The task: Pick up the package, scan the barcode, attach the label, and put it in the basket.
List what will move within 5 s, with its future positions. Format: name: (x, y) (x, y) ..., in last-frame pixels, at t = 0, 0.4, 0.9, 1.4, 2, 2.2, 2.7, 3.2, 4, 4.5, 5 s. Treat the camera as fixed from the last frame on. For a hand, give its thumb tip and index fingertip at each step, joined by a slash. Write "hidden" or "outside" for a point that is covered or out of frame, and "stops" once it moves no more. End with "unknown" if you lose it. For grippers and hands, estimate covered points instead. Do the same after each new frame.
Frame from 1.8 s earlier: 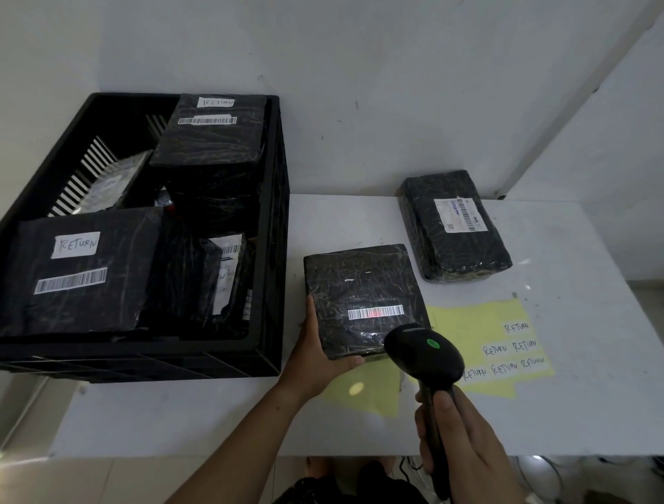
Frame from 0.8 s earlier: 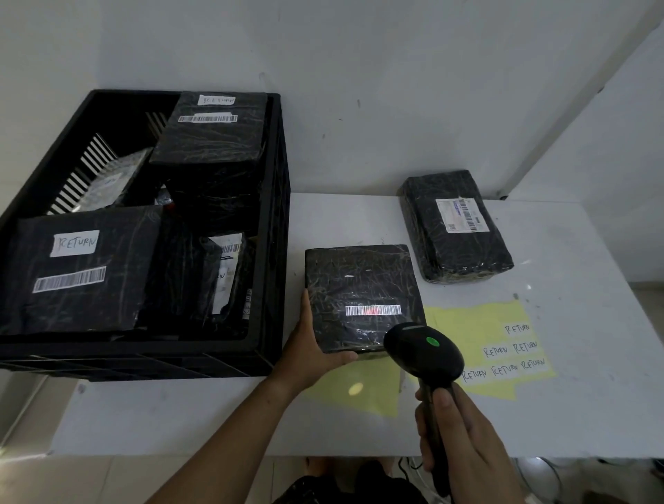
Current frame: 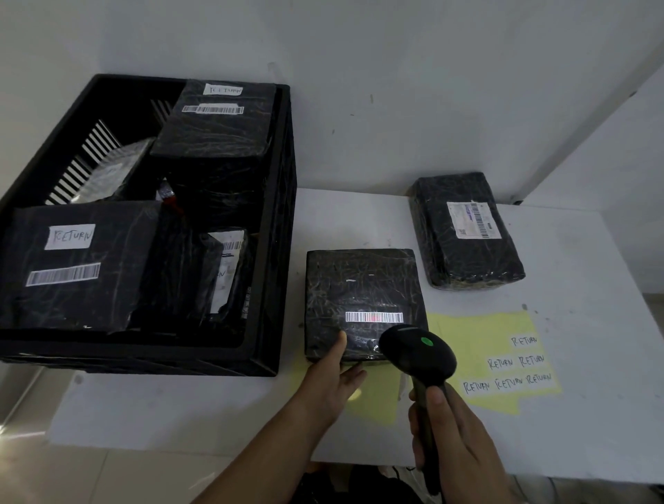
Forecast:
square black wrapped box with barcode strip: (364, 304) (366, 293) (386, 288) (371, 320) (367, 313) (368, 313) (367, 313) (374, 311) (374, 298) (374, 299) (368, 296)
black handheld barcode scanner: (422, 372) (442, 365) (457, 350) (442, 324) (426, 318) (424, 319) (421, 320) (435, 326) (481, 350) (497, 359) (475, 317)
left hand: (347, 334)/(346, 344) (331, 303)/(322, 308) (373, 227)/(369, 223) (365, 248)/(357, 256) (379, 349)/(304, 287) (378, 348)/(305, 287) (378, 349)/(302, 288) (379, 345)/(309, 284) (377, 339)/(314, 273) (379, 339)/(315, 272) (361, 320)/(311, 259)
right hand: (436, 398)/(403, 405) (461, 395)/(433, 362) (478, 371)/(446, 362) (452, 331)/(442, 354) (450, 325)/(433, 362) (447, 327)/(430, 364) (442, 327)/(423, 365) (458, 335)/(425, 356) (528, 377)/(465, 382) (546, 396)/(467, 379) (468, 345)/(474, 325)

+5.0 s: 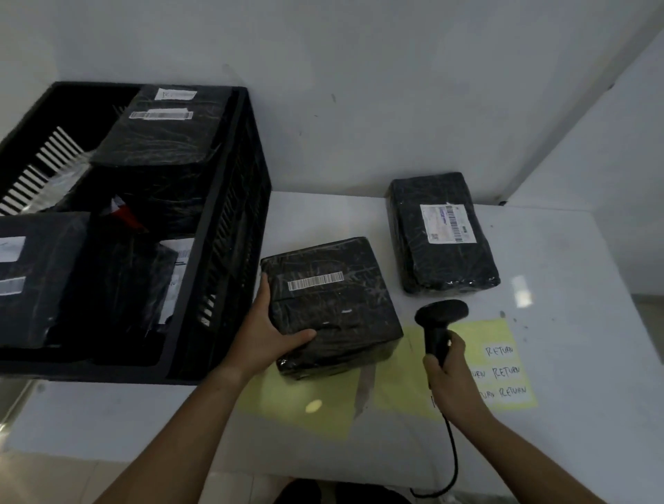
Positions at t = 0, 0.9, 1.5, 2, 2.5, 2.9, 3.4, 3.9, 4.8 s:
black handheld barcode scanner: (439, 327) (420, 327) stops
left hand: (314, 332)/(266, 267) (389, 340)/(395, 303) (463, 387)/(468, 337) (462, 397)/(467, 333) stops
right hand: (430, 358)/(439, 336) (462, 356)/(470, 336) (498, 362)/(499, 342) (510, 355)/(508, 349) stops

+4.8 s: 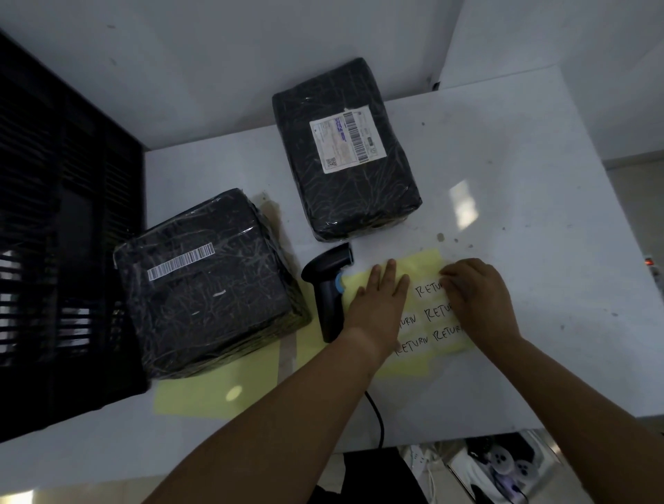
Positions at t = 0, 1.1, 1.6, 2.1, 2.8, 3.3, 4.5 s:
white RETURN sticker: (431, 289) (431, 289) (429, 290) (428, 292) (363, 301) (155, 315) (176, 303)
left hand: (393, 345)/(402, 270) (392, 343)/(393, 265) (394, 343)/(393, 265) (393, 345)/(394, 266) (318, 314)/(318, 308) (153, 301)/(147, 272) (175, 300)/(106, 274)
right hand: (448, 279)/(447, 274) (446, 283)/(445, 277) (452, 282)/(450, 278) (446, 291)/(448, 290) (397, 295)/(402, 299) (193, 295)/(199, 294) (189, 294)/(242, 231)

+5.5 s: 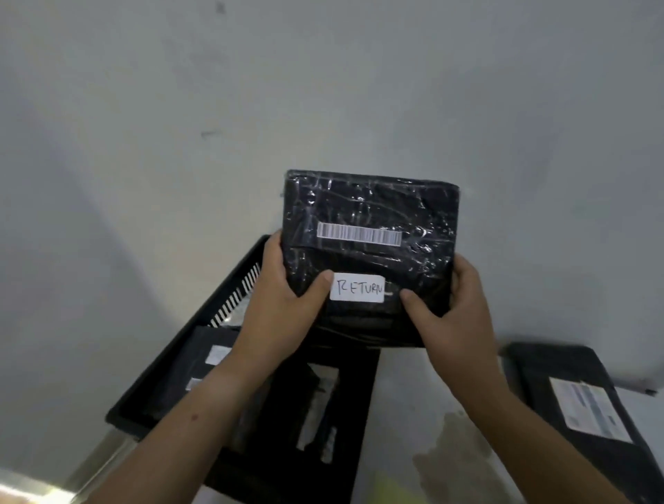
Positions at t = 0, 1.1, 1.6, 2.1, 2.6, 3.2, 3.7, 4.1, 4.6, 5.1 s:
square black wrapped box with barcode strip: (368, 255) (272, 249) (279, 239) stops
flat black package with shipping label: (581, 416) (581, 416) (581, 416) (581, 416) (567, 415) (536, 397) outside outside outside outside
white RETURN sticker: (358, 288) (292, 263) stops
left hand: (329, 274)/(301, 226) (267, 282)/(243, 245) (277, 273)/(256, 233) (516, 391)/(515, 366) (560, 451)/(550, 432) (528, 442)/(498, 422) outside outside outside outside/(393, 490)
right hand: (406, 293)/(437, 251) (304, 231)/(298, 233) (333, 242)/(345, 221) (594, 429)/(624, 402) (649, 478)/(650, 483) outside/(651, 446) (584, 481)/(573, 491) outside outside outside

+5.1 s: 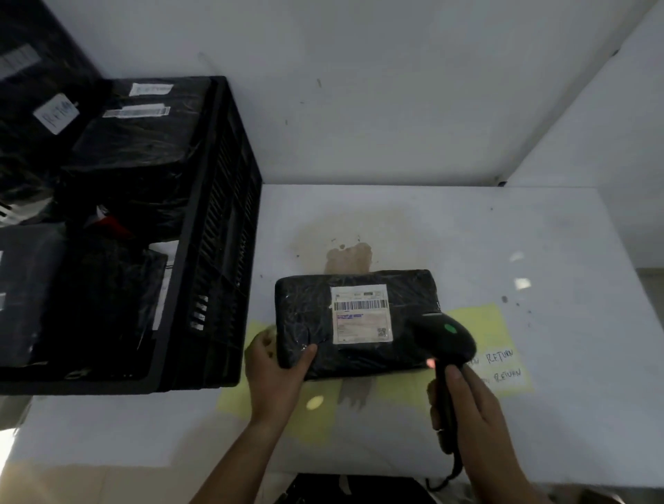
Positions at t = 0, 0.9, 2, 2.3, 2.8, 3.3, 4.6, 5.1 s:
black handheld barcode scanner: (445, 355) (370, 364) (499, 319) (495, 313) (494, 317) (497, 322) stops
left hand: (313, 346)/(274, 331) (338, 368)/(296, 297) (335, 369)/(296, 294) (330, 363)/(297, 290) (334, 366)/(299, 292) (417, 449)/(441, 417) (409, 442)/(417, 393) (412, 446)/(417, 393)
right hand: (447, 371)/(427, 385) (370, 385)/(359, 408) (488, 348)/(494, 322) (495, 343)/(502, 318) (492, 345)/(513, 317) (479, 404)/(472, 367) (474, 381)/(470, 367) (473, 381)/(470, 373)

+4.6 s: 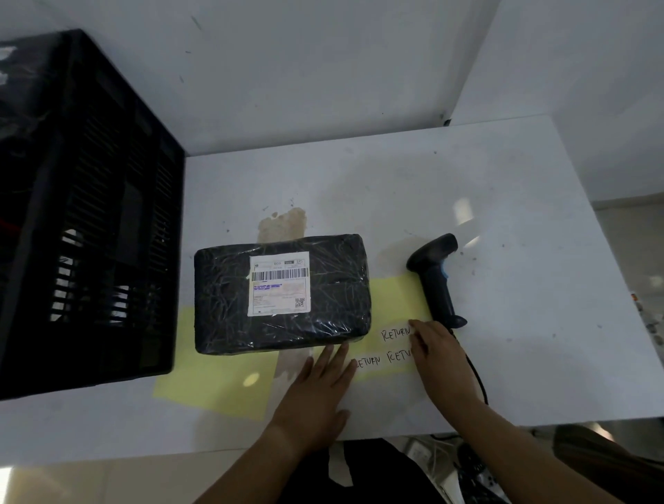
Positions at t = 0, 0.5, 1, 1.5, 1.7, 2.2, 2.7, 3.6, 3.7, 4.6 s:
white RETURN sticker: (395, 333) (395, 333) (395, 333) (395, 335) (396, 335) (402, 326) (275, 306) (262, 302) stops
left hand: (347, 405)/(356, 356) (350, 409)/(356, 356) (351, 411)/(356, 356) (350, 410)/(356, 357) (346, 405)/(356, 355) (339, 402)/(354, 360) (272, 308)/(271, 311) (260, 296)/(252, 306) (262, 297)/(252, 306) (254, 294)/(202, 263)
right hand: (414, 337)/(412, 324) (414, 337)/(411, 329) (413, 338)/(412, 322) (409, 329)/(414, 334) (410, 334)/(413, 340) (420, 326)/(428, 327) (299, 301)/(309, 297) (292, 297)/(296, 298) (293, 299)/(298, 299) (306, 288)/(337, 261)

